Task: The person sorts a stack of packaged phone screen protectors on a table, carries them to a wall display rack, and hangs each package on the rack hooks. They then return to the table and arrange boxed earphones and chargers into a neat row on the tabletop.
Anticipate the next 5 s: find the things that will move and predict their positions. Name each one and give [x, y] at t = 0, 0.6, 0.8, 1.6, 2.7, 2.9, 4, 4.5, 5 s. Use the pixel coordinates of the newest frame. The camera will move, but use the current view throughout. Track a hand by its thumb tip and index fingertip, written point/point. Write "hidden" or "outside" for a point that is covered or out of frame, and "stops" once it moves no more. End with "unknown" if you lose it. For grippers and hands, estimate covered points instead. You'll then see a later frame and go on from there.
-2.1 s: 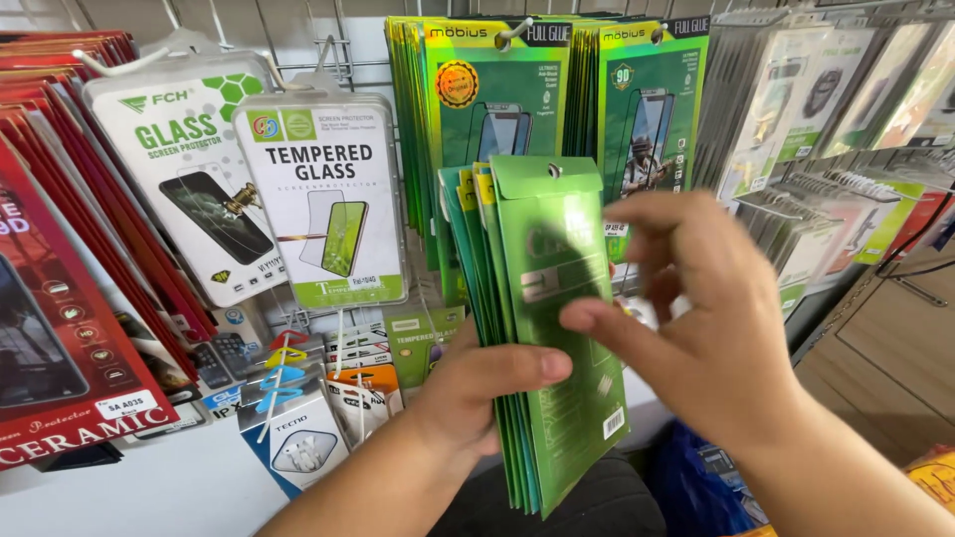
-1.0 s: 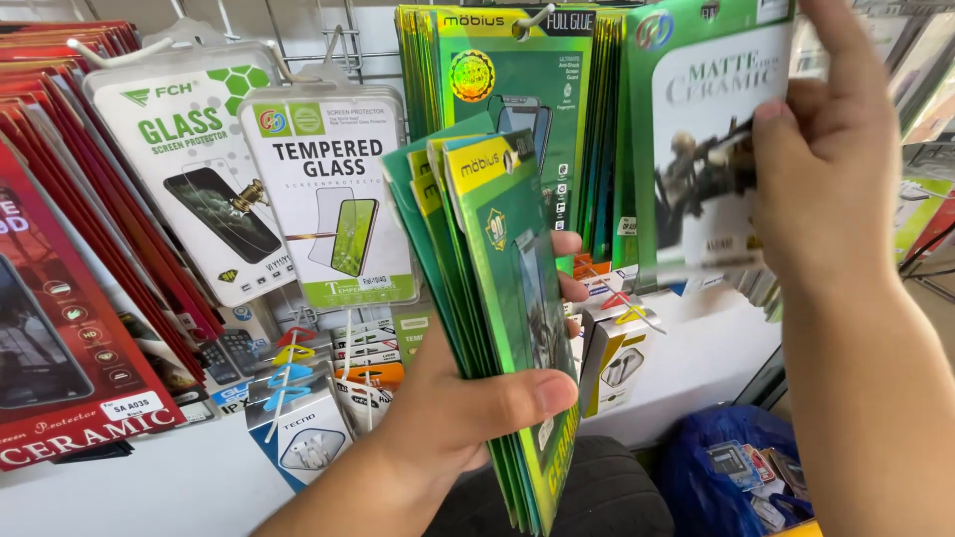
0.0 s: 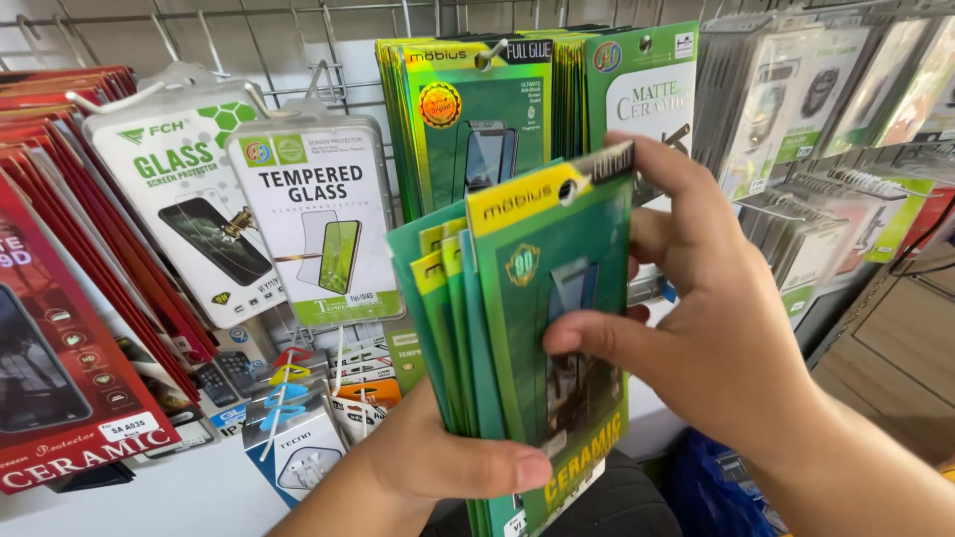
stack of green screen protector packs: [485, 365] [314, 354] [336, 353] [327, 321] [367, 318] [384, 317] [326, 307] [265, 341] [346, 327]
green Mobius Ceramic pack: [564, 343] [512, 187] [487, 178] [487, 178] hidden hidden hidden hidden hidden
teal Mobius Matte Ceramic pack: hidden [366, 360] [379, 353] [546, 164] [520, 171] [504, 144] [427, 164] hidden hidden
green Mobius Ceramic pack, SAM A50: hidden hidden hidden [366, 323] [399, 320] [415, 318] [529, 184] [467, 193] hidden
green Mobius Ceramic pack, Note Pro: hidden hidden hidden hidden hidden hidden [359, 306] [300, 346] [523, 177]
left hand: [530, 474]/[572, 334] [368, 470]/[401, 248] [362, 452]/[414, 254] [375, 400]/[387, 226] [404, 384]/[447, 251] [413, 383]/[455, 255] [381, 346]/[367, 277] [313, 389]/[280, 281] [397, 378]/[392, 271]
right hand: [552, 342]/[625, 147] [502, 173]/[567, 17] [515, 195]/[573, 44] [546, 140]/[601, 64] [522, 131]/[561, 11] [510, 173]/[547, 67] [547, 153]/[608, 31] [501, 226]/[533, 126] [547, 168]/[612, 52]

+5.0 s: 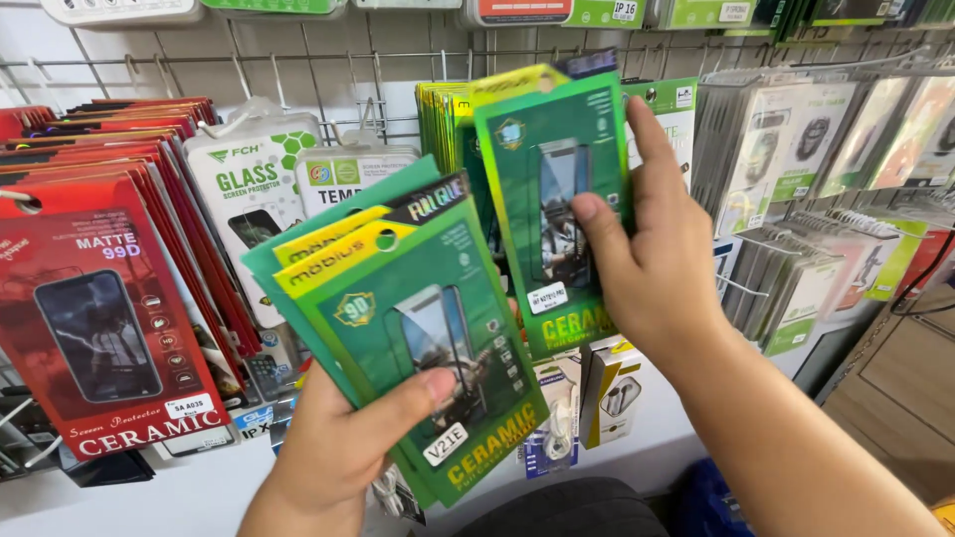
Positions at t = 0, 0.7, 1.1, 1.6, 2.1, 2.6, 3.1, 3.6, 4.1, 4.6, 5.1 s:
stack of green screen protector packs: [406, 331] [404, 332] [420, 331] [544, 315] [573, 291] [549, 292] [541, 307] [539, 296] [588, 298] [566, 311] [578, 308]
green Mobius Ceramic pack, Note Pro: [561, 206] [542, 231] [524, 204] [547, 128] stops
green Mobius Ceramic pack, V21E: [425, 340] [418, 337] [435, 337] [621, 280] [667, 187] [644, 172] [628, 144] [619, 125] [662, 123] hidden hidden
green Mobius Ceramic pack: hidden hidden hidden [556, 340] [595, 295] [571, 292] [562, 307] [563, 300] [611, 306] [699, 179] [680, 178]
left hand: [450, 378]/[446, 284] [428, 366]/[440, 290] [433, 364]/[436, 296] [589, 368]/[591, 288] [583, 336]/[591, 277] [564, 329]/[575, 267] [552, 343]/[558, 277] [557, 338]/[560, 278] [596, 343]/[596, 279] [597, 343]/[607, 263] [605, 350]/[615, 273]
right hand: [582, 198]/[642, 102] [548, 220]/[581, 124] [535, 215]/[571, 131] [644, 250]/[648, 205] [686, 158]/[724, 98] [658, 179]/[705, 126] [602, 195]/[593, 131] [600, 175]/[587, 120] [657, 322]/[686, 219] [698, 168]/[759, 74] [732, 167]/[781, 124]

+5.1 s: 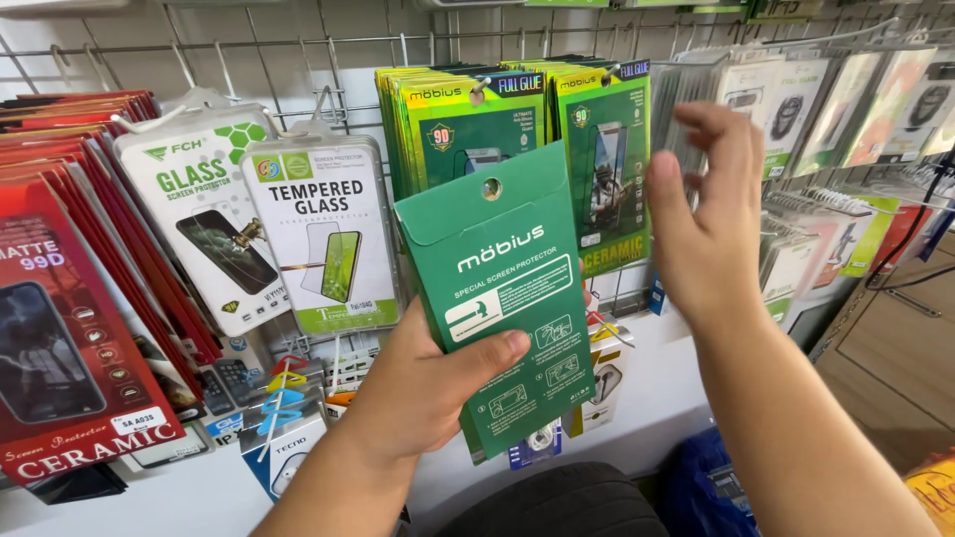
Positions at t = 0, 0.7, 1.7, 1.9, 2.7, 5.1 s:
teal Mobius Matte Ceramic pack: [501, 301] [722, 98] [581, 110] [581, 110] [581, 110] hidden
green and white Matte Ceramic pack, Hot 10 Play: hidden [477, 305] [499, 316] [498, 268] [484, 224] hidden
left hand: [524, 339]/[538, 265] [496, 321]/[520, 261] [516, 333]/[535, 286] [525, 290]/[517, 238] [476, 231]/[415, 118] unknown
right hand: [650, 158]/[691, 115] [727, 180]/[751, 53] [596, 182]/[642, 113] [538, 212]/[559, 128] [510, 163]/[495, 87] unknown

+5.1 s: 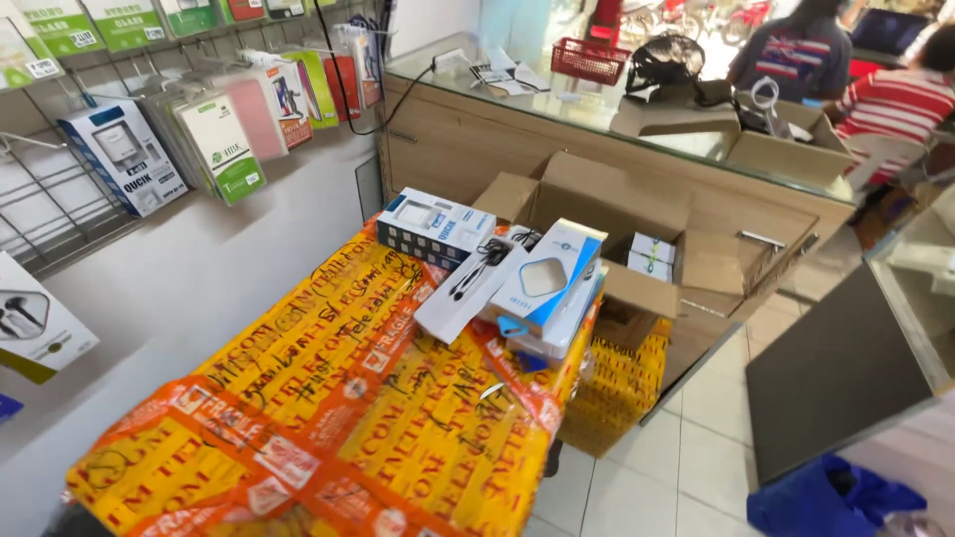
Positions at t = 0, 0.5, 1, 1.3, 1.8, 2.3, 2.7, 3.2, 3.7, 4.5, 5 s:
Tecno earphone box: [546, 274] [546, 274] [546, 274] [546, 274] [608, 242] [509, 338] [448, 394] [470, 383] [457, 376] [489, 383] [476, 380]
white tray of black earphones: [470, 283] [470, 283] [470, 283] [470, 283] [531, 227] [433, 225] [425, 289] [549, 242] [608, 213] [636, 253] [615, 253]

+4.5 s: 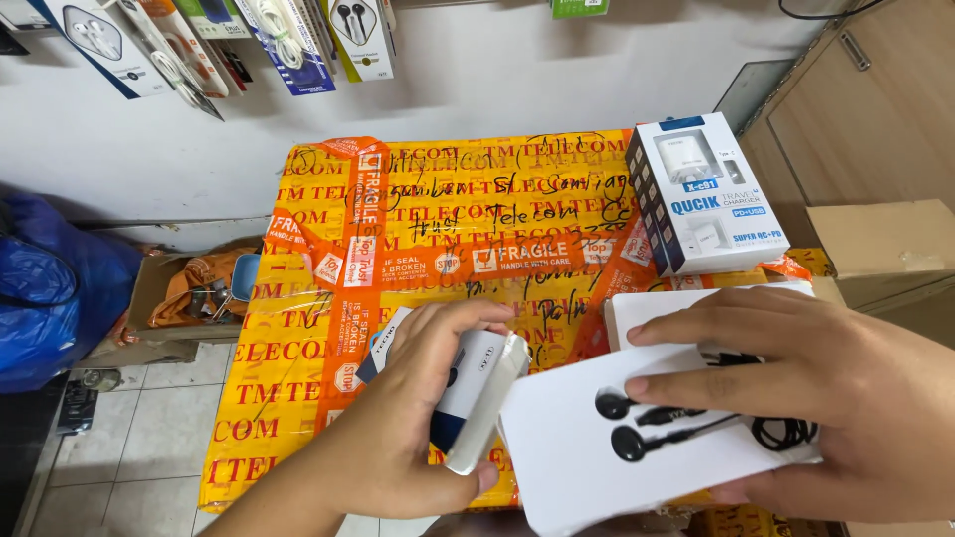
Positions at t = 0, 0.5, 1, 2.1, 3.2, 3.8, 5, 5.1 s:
Tecno earphone box: [455, 380] [452, 366] [465, 360] [449, 380] [513, 435] [461, 376] [432, 343] [430, 341]
white tray of black earphones: [657, 425] [641, 391] [626, 393] [594, 424] hidden hidden hidden hidden
left hand: [483, 465]/[500, 314] [501, 444]/[505, 302] [521, 436]/[526, 293] [516, 452]/[539, 315] [511, 462]/[584, 337] [409, 403]/[529, 280] [379, 351]/[387, 303] [384, 360]/[388, 307]
right hand: [736, 493]/[639, 388] [691, 468]/[639, 358] [644, 467]/[608, 356] [643, 535]/[618, 457] [592, 427]/[569, 411] [578, 368]/[507, 350] [545, 366]/[560, 322] [540, 365]/[559, 323]

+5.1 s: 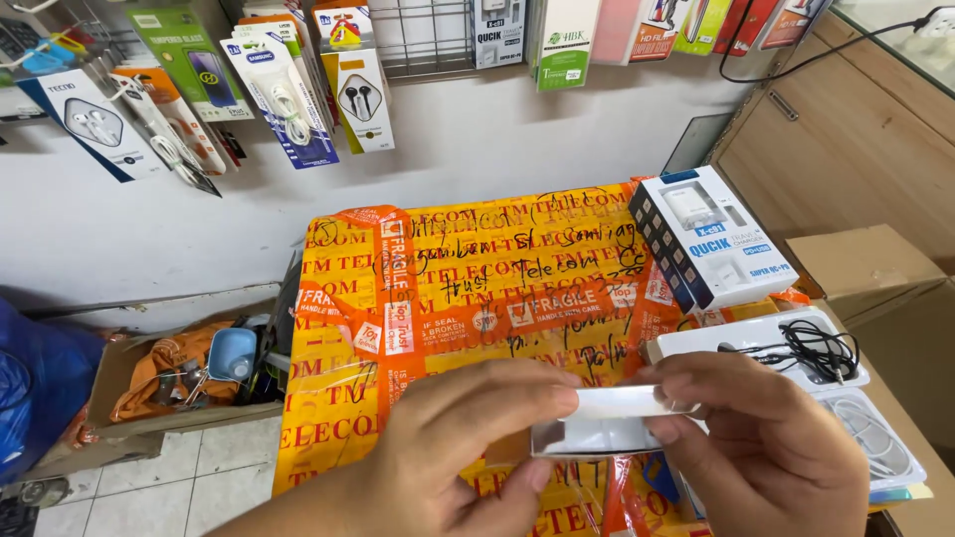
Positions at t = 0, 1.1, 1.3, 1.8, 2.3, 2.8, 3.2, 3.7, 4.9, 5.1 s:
Tecno earphone box: [604, 424] [584, 393] [581, 404] [574, 413] [618, 411] [460, 278] [424, 282] [522, 301] stops
white tray of white earphones: [854, 440] [854, 440] [854, 440] [854, 440] [854, 440] [854, 440] [854, 440] [796, 494] [892, 491] [869, 502]
Samsung earphone box: hidden hidden hidden hidden hidden hidden hidden hidden [578, 467] [552, 473]
left hand: [534, 445]/[555, 393] [542, 428]/[542, 396] [544, 430]/[545, 404] [543, 423]/[560, 382] [541, 419]/[570, 383] [457, 344]/[462, 308] [390, 363]/[405, 347] [514, 425]/[516, 389] outside/[593, 406] outside/[669, 419]
right hand: [658, 431]/[675, 389] [635, 453]/[642, 420] [636, 430]/[643, 413] [627, 425]/[634, 410] [638, 447]/[671, 372] outside/[536, 470] outside/[672, 511] outside/[770, 430] outside/[857, 439] outside/[834, 448]

